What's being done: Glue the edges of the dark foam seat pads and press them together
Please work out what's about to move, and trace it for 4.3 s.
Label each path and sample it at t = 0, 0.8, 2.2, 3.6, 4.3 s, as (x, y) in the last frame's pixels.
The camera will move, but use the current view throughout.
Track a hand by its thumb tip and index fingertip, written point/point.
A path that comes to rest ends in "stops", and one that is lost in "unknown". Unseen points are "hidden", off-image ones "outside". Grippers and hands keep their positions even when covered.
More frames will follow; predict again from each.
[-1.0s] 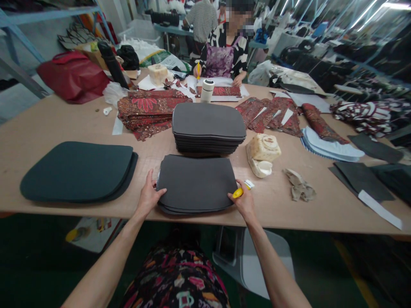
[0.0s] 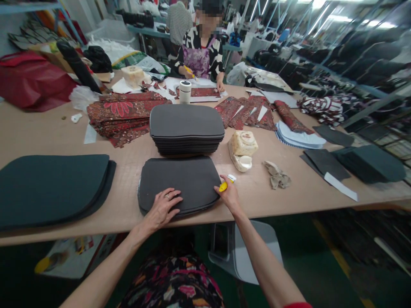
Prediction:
dark grey foam pad: (180, 185) (180, 185) (181, 180) (189, 169) (184, 178)
right hand: (216, 187)/(219, 176) (218, 190)/(218, 178) (216, 186)/(221, 178) (217, 186)/(218, 183) (214, 179)/(219, 176)

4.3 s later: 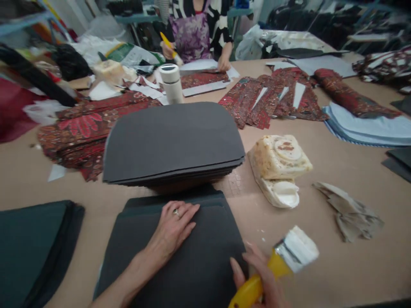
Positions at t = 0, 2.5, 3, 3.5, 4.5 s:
yellow-handled glue brush: (273, 269) hidden hidden (242, 234) (217, 257)
dark grey foam pad: (172, 261) (127, 274) (126, 273) (164, 265) (159, 284)
left hand: (192, 220)/(200, 207) (109, 250)/(106, 229) (105, 247)/(107, 231) (109, 246)/(111, 229) (128, 245)/(132, 227)

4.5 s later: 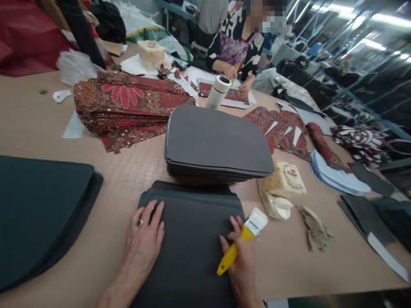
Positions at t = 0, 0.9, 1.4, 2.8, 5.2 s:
yellow-handled glue brush: (241, 240) (242, 227) (258, 237) (236, 224) (234, 239)
dark grey foam pad: (189, 257) (198, 258) (200, 268) (191, 269) (191, 269)
left hand: (160, 219)/(163, 204) (195, 231)/(196, 209) (134, 241)/(124, 221) (196, 237)/(199, 217) unknown
right hand: (222, 239)/(222, 239) (228, 228)/(227, 223) (245, 238)/(245, 225) (222, 226)/(219, 219) (223, 235)/(225, 223)

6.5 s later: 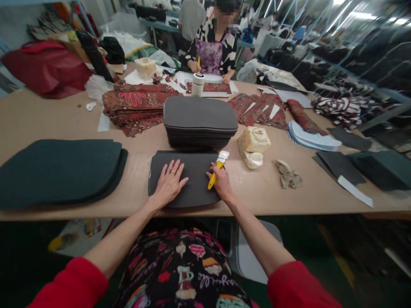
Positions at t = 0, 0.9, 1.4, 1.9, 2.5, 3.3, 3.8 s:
yellow-handled glue brush: (217, 169) (216, 171) (144, 165) (141, 145) (231, 168) (243, 175) (298, 124)
dark green seat pad: (58, 171) (58, 171) (33, 169) (99, 170) (188, 175) (189, 181) (186, 179)
left hand: (186, 178)/(184, 166) (97, 177)/(92, 172) (86, 169)/(89, 167) (101, 190)/(129, 186) (159, 184)/(154, 184) (154, 174)/(143, 172) (192, 125)/(194, 120)
right hand: (208, 173)/(209, 170) (205, 172)/(208, 166) (126, 167)/(135, 168) (131, 151)/(133, 147) (222, 172)/(223, 170) (232, 173)/(233, 173) (293, 117)/(289, 120)

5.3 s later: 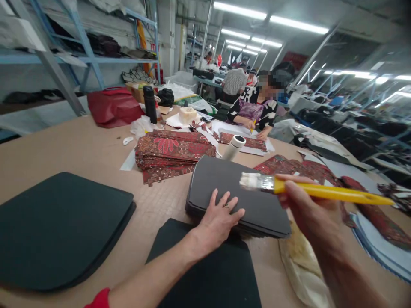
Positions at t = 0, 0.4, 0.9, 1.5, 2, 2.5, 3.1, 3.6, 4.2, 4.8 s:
yellow-handled glue brush: hidden (217, 179) (210, 171) (214, 142) (235, 143) (255, 149) (294, 165) (294, 168) (307, 187) (346, 266)
left hand: (236, 220)/(244, 212) (234, 218)/(243, 209) (236, 219)/(238, 212) (236, 212)/(239, 208) (236, 212)/(240, 206) (225, 209)/(242, 206) (225, 206)/(244, 206) (226, 206)/(242, 206) (230, 206)/(243, 206) (233, 209)/(243, 208)

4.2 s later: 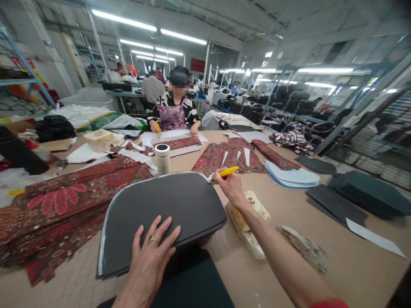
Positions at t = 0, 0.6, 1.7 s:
yellow-handled glue brush: (223, 174) (257, 238) (126, 256)
left hand: (164, 242)/(179, 230) (168, 243)/(180, 231) (91, 259)/(118, 223)
right hand: (217, 173)/(215, 175) (244, 225)/(240, 219) (110, 267)/(116, 270)

